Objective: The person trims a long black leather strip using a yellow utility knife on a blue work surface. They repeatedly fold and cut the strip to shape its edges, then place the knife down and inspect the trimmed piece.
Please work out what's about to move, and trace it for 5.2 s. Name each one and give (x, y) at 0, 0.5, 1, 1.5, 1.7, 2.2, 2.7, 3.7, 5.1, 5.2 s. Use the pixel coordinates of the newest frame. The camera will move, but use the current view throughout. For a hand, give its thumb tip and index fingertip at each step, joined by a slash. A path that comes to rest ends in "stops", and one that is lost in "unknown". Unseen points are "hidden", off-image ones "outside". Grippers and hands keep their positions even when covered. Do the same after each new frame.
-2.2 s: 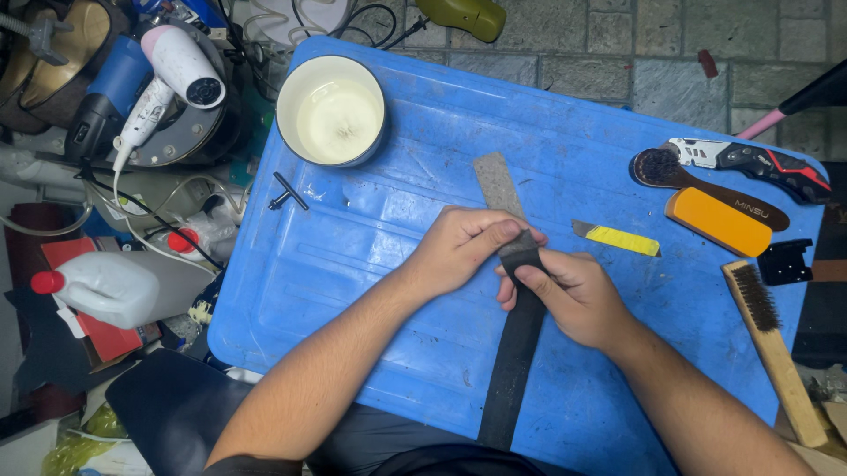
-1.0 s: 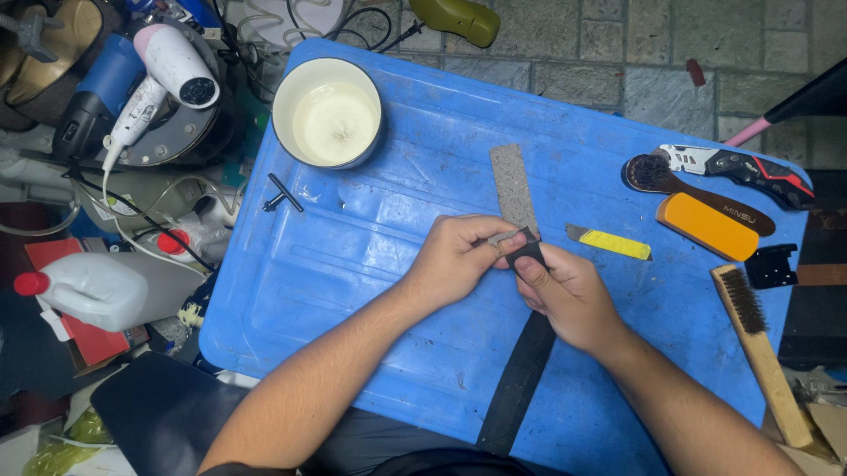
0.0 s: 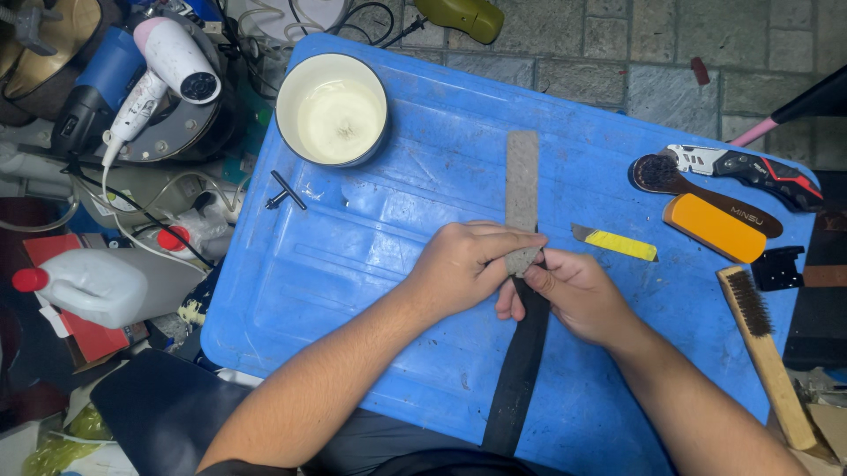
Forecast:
long black leather strip with gray backing: (533, 312) (534, 320) (520, 303) (513, 303) (514, 303) (526, 308) (539, 325) (541, 322) (540, 311) (547, 306)
left hand: (524, 252)/(541, 239) (529, 240)/(534, 253) (513, 232)/(523, 231) (502, 221)/(514, 213) (503, 224)/(516, 215) (521, 251)/(532, 236) (519, 241)/(528, 238) (508, 238)/(520, 209) (519, 228)/(529, 219) (511, 223)/(518, 203)
right hand: (529, 271)/(505, 284) (523, 278)/(499, 283) (528, 283)/(504, 267) (548, 265)/(528, 269) (532, 277)/(525, 260) (534, 258)/(506, 274) (522, 265)/(504, 276) (524, 268)/(502, 269) (535, 258)/(515, 261) (540, 255)/(518, 252)

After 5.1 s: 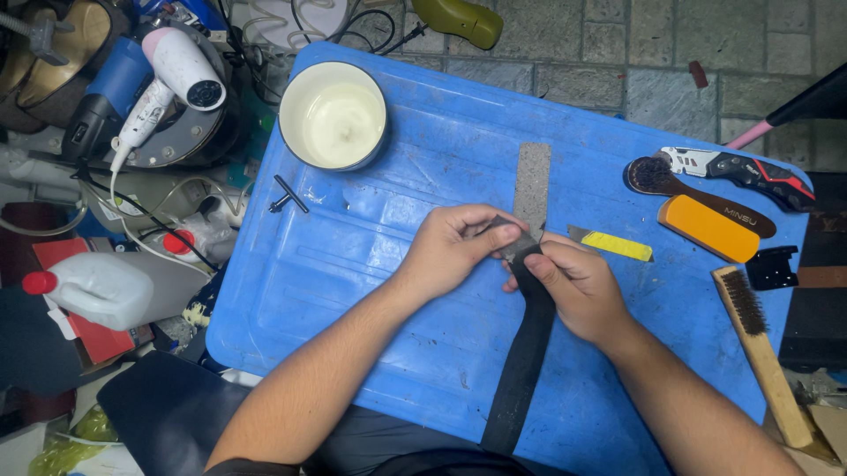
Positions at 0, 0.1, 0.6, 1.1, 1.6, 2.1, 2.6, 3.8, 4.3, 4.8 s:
long black leather strip with gray backing: (537, 311) (544, 306) (540, 307) (560, 318) (567, 334) (560, 341) (536, 306) (508, 306) stops
yellow utility knife: (611, 245) (611, 245) (611, 245) (611, 245) (611, 245) (611, 245) (611, 245) (563, 267) (560, 267) (566, 262)
left hand: (516, 230)/(526, 220) (508, 225)/(515, 205) (515, 257)/(522, 235) (514, 262)/(522, 249) (509, 286)/(520, 269) (518, 287)/(524, 273) (531, 268)/(531, 232) (517, 260)/(544, 241) (517, 257)/(540, 238) (527, 257)/(519, 233)
right hand: (532, 259)/(512, 262) (536, 256)/(515, 253) (530, 261)/(516, 257) (542, 264)/(528, 268) (535, 277)/(520, 280) (540, 271)/(521, 272) (546, 259)/(531, 240) (547, 283)/(546, 254) (544, 282)/(535, 247) (540, 273)/(535, 244)

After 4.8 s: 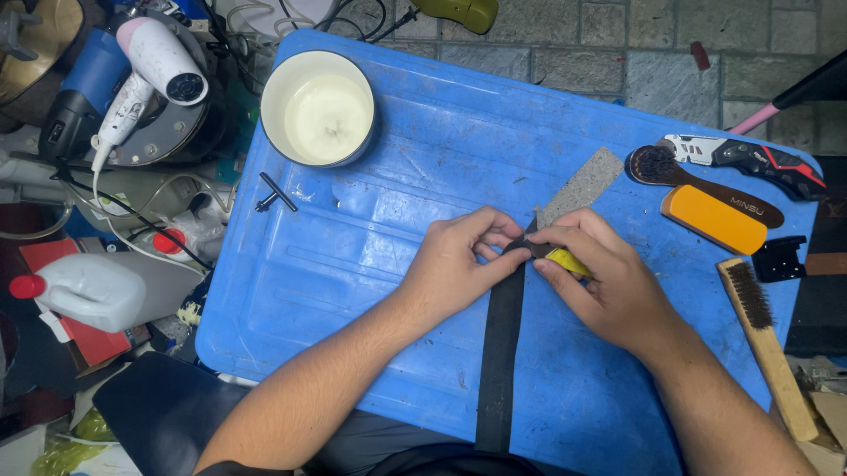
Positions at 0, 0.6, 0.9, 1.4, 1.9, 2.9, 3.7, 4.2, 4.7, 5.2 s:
yellow utility knife: (565, 260) (561, 259) (565, 262) (557, 259) (556, 260) (556, 256) (547, 250) (562, 254) stops

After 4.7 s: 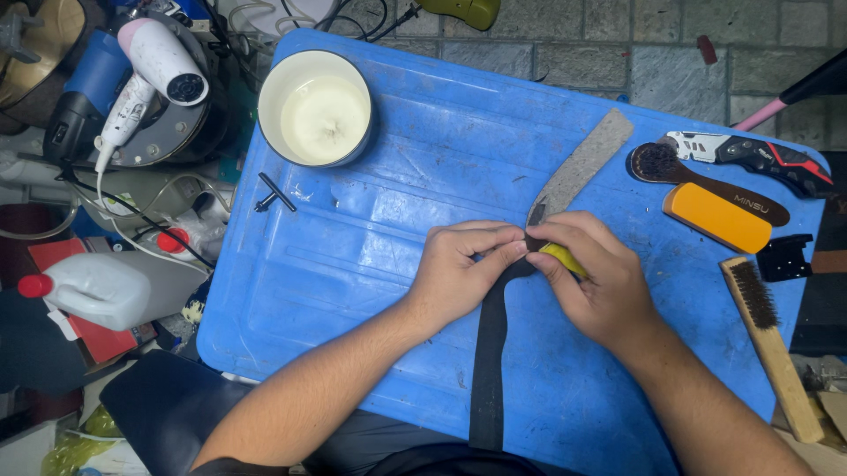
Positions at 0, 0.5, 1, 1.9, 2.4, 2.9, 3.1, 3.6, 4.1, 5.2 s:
long black leather strip with gray backing: (494, 299) (493, 299) (498, 299) (491, 300) (492, 300) (494, 299) (493, 302) (494, 309) (495, 295) (486, 316)
yellow utility knife: (561, 258) (566, 259) (556, 259) (570, 258) (568, 260) (563, 263) (559, 264) (539, 244) (606, 244) (647, 265)
left hand: (524, 248)/(523, 233) (523, 246)/(523, 232) (522, 248)/(524, 231) (521, 248)/(522, 230) (522, 247)/(522, 230) (525, 250)/(523, 234) (526, 251)/(524, 239) (528, 255)/(526, 242) (515, 234)/(516, 220) (540, 256)/(544, 237)
right hand: (532, 257)/(534, 231) (537, 260)/(534, 232) (533, 258)/(536, 228) (537, 262)/(540, 225) (537, 262)/(538, 225) (534, 259)/(535, 229) (532, 258)/(535, 230) (535, 262)/(537, 230) (574, 254)/(575, 225) (552, 241)/(557, 235)

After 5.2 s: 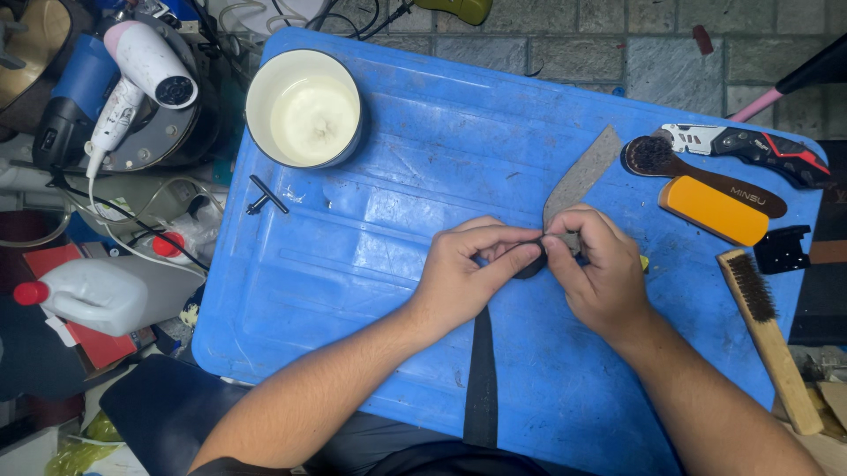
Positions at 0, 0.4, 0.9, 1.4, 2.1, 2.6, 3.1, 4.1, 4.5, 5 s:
long black leather strip with gray backing: (482, 315) (480, 313) (481, 309) (482, 313) (474, 311) (497, 295) (526, 295) (538, 294) (538, 291) (567, 285)
left hand: (535, 255)/(539, 235) (528, 253)/(542, 242) (527, 249)/(532, 237) (522, 240)/(525, 233) (521, 251)/(518, 228) (522, 244)/(523, 224) (521, 247)/(509, 226) (511, 231)/(498, 230) (503, 219)/(486, 220) (449, 167)/(432, 169)
right hand: (547, 240)/(552, 233) (561, 243)/(550, 241) (544, 253)/(555, 228) (535, 261)/(542, 230) (529, 255)/(554, 241) (520, 278)/(524, 234) (526, 264)/(526, 242) (543, 261)/(544, 261) (547, 258)/(548, 257) (574, 238)/(580, 242)

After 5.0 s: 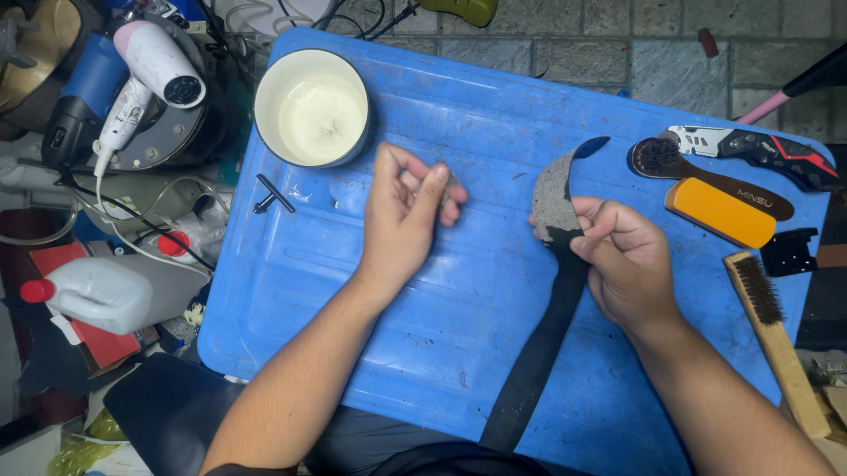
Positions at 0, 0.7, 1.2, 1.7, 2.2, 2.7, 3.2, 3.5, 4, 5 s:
long black leather strip with gray backing: (568, 286) (495, 294) (505, 306) (493, 354) (477, 361) (470, 353) (473, 354) (478, 362) (479, 369) (479, 372)
yellow utility knife: hidden hidden hidden hidden (600, 251) (588, 263) (568, 439) (559, 262) (557, 242) (583, 261)
small gray leather scrap: (447, 193) (541, 401) (541, 401) (541, 401) (541, 401) (541, 401) hidden hidden hidden hidden
left hand: (450, 167)/(434, 169) (512, 241)/(512, 227) (511, 268)/(534, 247) (515, 248)/(518, 217) (507, 240)/(497, 233) (507, 225)/(521, 208) (510, 233)/(511, 219) (520, 248)/(520, 234) (525, 246)/(528, 225) (523, 252)/(531, 235)
right hand: (575, 238)/(581, 242) (576, 225)/(548, 205) (565, 235)/(580, 185) (537, 261)/(555, 230) (574, 266)/(590, 230) (579, 285)/(577, 270) (576, 445)/(570, 428) (560, 279)/(555, 271) (569, 242)/(554, 230) (559, 251)/(550, 242)

